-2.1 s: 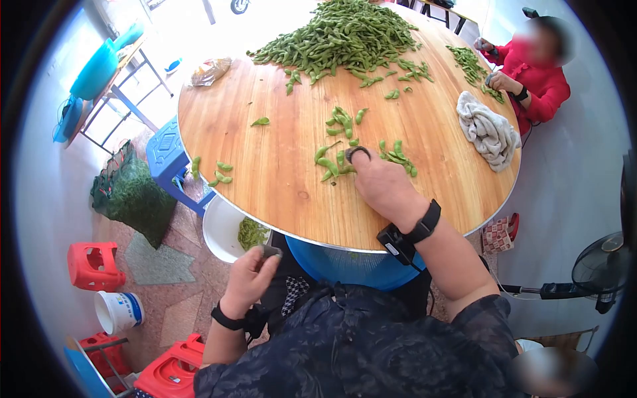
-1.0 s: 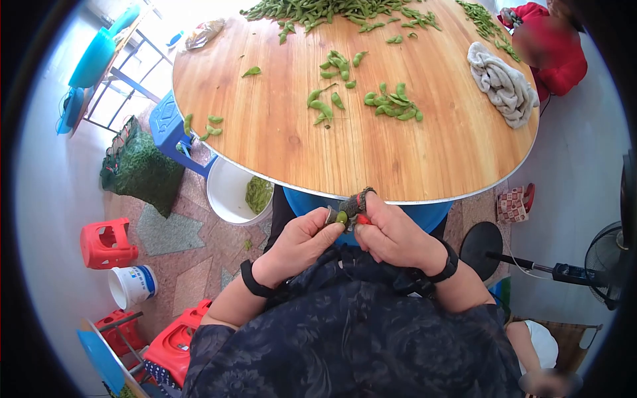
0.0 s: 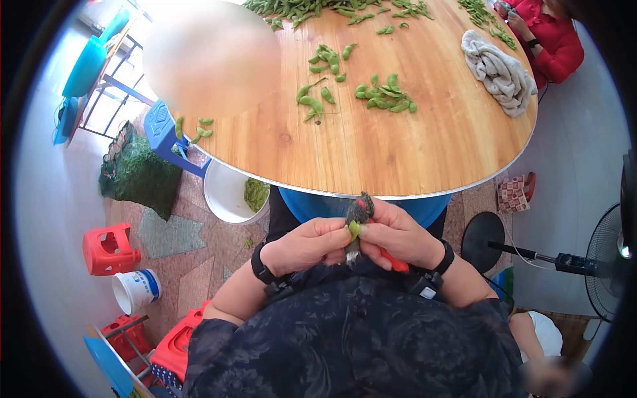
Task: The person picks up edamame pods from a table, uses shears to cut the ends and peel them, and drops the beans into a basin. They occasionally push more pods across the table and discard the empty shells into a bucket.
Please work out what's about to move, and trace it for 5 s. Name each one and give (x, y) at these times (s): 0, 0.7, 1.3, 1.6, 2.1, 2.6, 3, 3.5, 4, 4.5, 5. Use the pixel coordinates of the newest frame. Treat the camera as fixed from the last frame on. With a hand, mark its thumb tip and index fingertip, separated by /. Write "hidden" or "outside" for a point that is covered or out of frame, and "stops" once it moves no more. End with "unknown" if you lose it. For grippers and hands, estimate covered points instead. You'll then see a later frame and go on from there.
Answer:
red-handled cutting tool: (386, 257) (398, 258) (401, 256) (405, 249) (393, 248) hidden hidden hidden hidden (379, 159) (395, 225)
green edamame pod: (353, 230) (363, 236) (367, 225) (365, 225) (361, 220) (350, 217) (348, 227) (224, 205) hidden hidden hidden
green edamame pod: (312, 102) (312, 102) (312, 102) (312, 102) (312, 102) (312, 102) (312, 102) (312, 102) (327, 121) (356, 155) (361, 202)
left hand: (346, 233)/(347, 248) (360, 225)/(354, 243) (355, 221)/(355, 241) (344, 224)/(353, 237) (354, 232)/(360, 232) (339, 232)/(330, 245) (352, 244)/(338, 249) (228, 216)/(211, 195) (255, 218)/(255, 203) (356, 164)/(376, 167) (352, 210)/(355, 221)
right hand: (362, 230)/(354, 230) (371, 230)/(373, 230) (372, 225)/(371, 227) (377, 217)/(375, 222) (369, 220)/(369, 221) (373, 230)/(379, 219) (358, 237)/(369, 231) (378, 174)/(380, 166) (333, 122)/(339, 112) (366, 162)/(367, 154) (382, 201)/(375, 190)

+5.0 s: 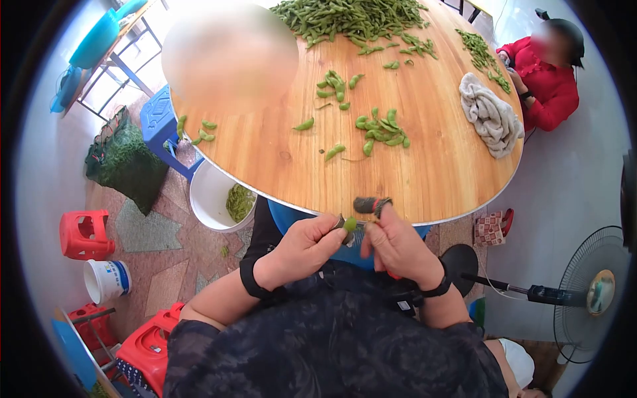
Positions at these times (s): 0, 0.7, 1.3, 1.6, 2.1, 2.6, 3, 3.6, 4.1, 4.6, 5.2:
red-handled cutting tool: (380, 249) (365, 241) (381, 273) (374, 253) (367, 242) (369, 246) (370, 249) (372, 254) (371, 262) (372, 266) (372, 270)
green edamame pod: (349, 225) (352, 239) (356, 263) (352, 254) (345, 241) hidden hidden hidden hidden hidden hidden
green edamame pod: (334, 152) (334, 152) (334, 152) (334, 152) (334, 152) (330, 154) (336, 183) (345, 228) (343, 239) (342, 243) (343, 237)
left hand: (342, 231)/(343, 241) (346, 247)/(333, 247) (346, 262)/(336, 273) (340, 258)/(333, 258) (328, 246)/(332, 251) (213, 213)/(214, 203) (303, 208)/(314, 227) (338, 239)/(339, 243) (334, 252)/(320, 251) (334, 257)/(321, 256) (337, 246)/(332, 251)
right hand: (372, 226)/(366, 215) (361, 245)/(360, 237) (363, 254)/(353, 254) (353, 257)/(349, 250) (350, 245)/(365, 237) (343, 152)/(341, 141) (326, 224)/(304, 204) (360, 236)/(352, 234) (358, 246)/(357, 248) (360, 249)/(353, 249) (353, 242)/(349, 242)

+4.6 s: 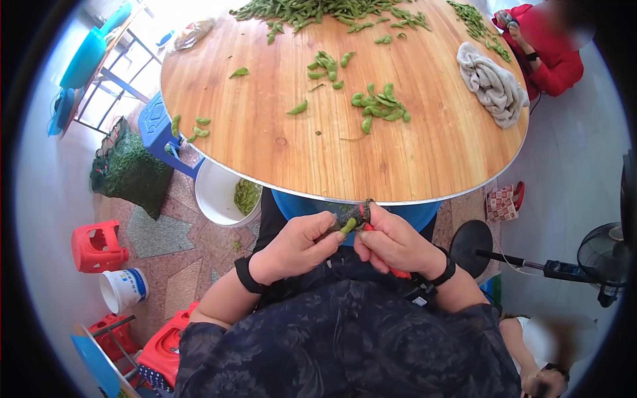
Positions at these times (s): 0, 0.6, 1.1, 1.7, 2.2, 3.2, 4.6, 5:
red-handled cutting tool: (379, 249) (380, 253) (372, 260) (366, 239) hidden hidden hidden (381, 219)
green edamame pod: (347, 227) (348, 221) (337, 222) (346, 242) hidden hidden hidden hidden
green edamame pod: hidden hidden hidden hidden hidden (352, 231) (348, 230) (342, 212)
left hand: (339, 242)/(326, 242) (341, 230)/(336, 236) (332, 225)/(326, 240) (341, 235)/(337, 256) (258, 213)/(256, 219) (339, 220)/(343, 247) (336, 219)/(336, 234) (335, 218)/(333, 219)
right hand: (365, 232)/(359, 232) (357, 225)/(352, 225) (348, 225)/(345, 229) (352, 246)/(361, 237) (374, 235)/(375, 228) (372, 241)/(376, 233) (357, 234)/(359, 224) (371, 223)/(375, 212)

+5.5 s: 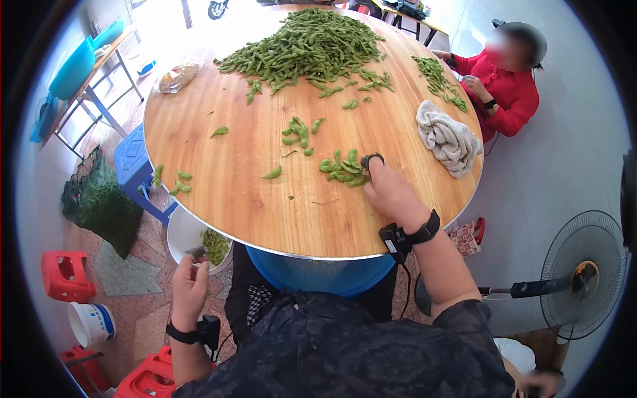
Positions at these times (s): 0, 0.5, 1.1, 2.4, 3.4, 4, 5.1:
red-handled cutting tool: hidden hidden (341, 270) hidden hidden (351, 282) (349, 295)
green edamame pod: (365, 175) (348, 214) (323, 270) (317, 276) hidden hidden hidden
green edamame pod: hidden (353, 186) (353, 186) (353, 186) (336, 285) (325, 265) (328, 275)
left hand: (205, 266)/(203, 255) (317, 255)/(327, 274) (320, 278)/(318, 283) (312, 282)/(300, 287) (333, 286)/(329, 293) (318, 276)/(310, 280) (317, 277)/(317, 291)
right hand: (369, 180)/(372, 167) (331, 270)/(322, 252) (337, 274)/(339, 269) (336, 283)/(344, 269) (347, 290)/(343, 273) (340, 273)/(337, 272) (334, 277)/(325, 277)

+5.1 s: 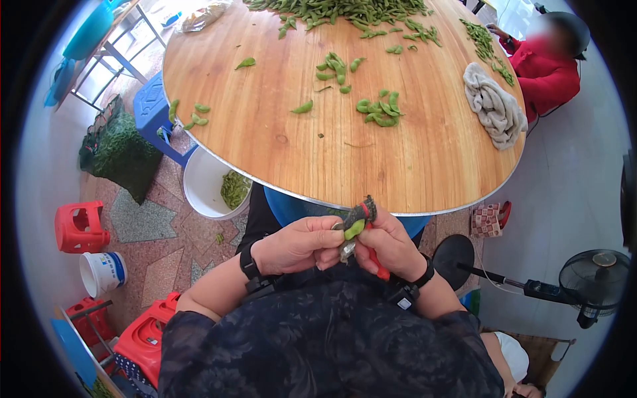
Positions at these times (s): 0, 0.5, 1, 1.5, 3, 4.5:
red-handled cutting tool: (374, 257) (367, 261) (362, 237) hidden (374, 241) (374, 254)
green edamame pod: (353, 230) (348, 223) (344, 236) (298, 226) hidden hidden
left hand: (341, 230)/(339, 247) (339, 227)/(326, 233) (336, 242)/(321, 249) (291, 230)/(277, 236) (339, 232)/(346, 242) (339, 236)/(326, 230)
right hand: (361, 233)/(351, 232) (355, 223)/(351, 227) (348, 241)/(361, 230) (363, 243)/(364, 235) (363, 225)/(358, 227) (357, 223)/(353, 225)

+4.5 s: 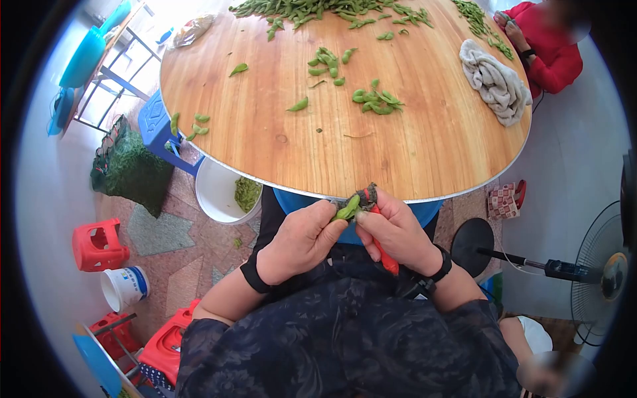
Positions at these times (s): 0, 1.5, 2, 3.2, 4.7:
red-handled cutting tool: (381, 245) hidden (366, 236) (412, 219) (411, 103)
green edamame pod: (347, 209) (343, 223) (348, 238) (378, 222) hidden
left hand: (346, 229)/(332, 224) (338, 237)/(329, 242) (340, 243)/(334, 247) (342, 228)/(351, 227) (321, 201)/(332, 212)
right hand: (361, 215)/(358, 217) (365, 225)/(378, 221) (362, 238)/(368, 231) (390, 224)/(400, 217) (400, 105)/(398, 89)

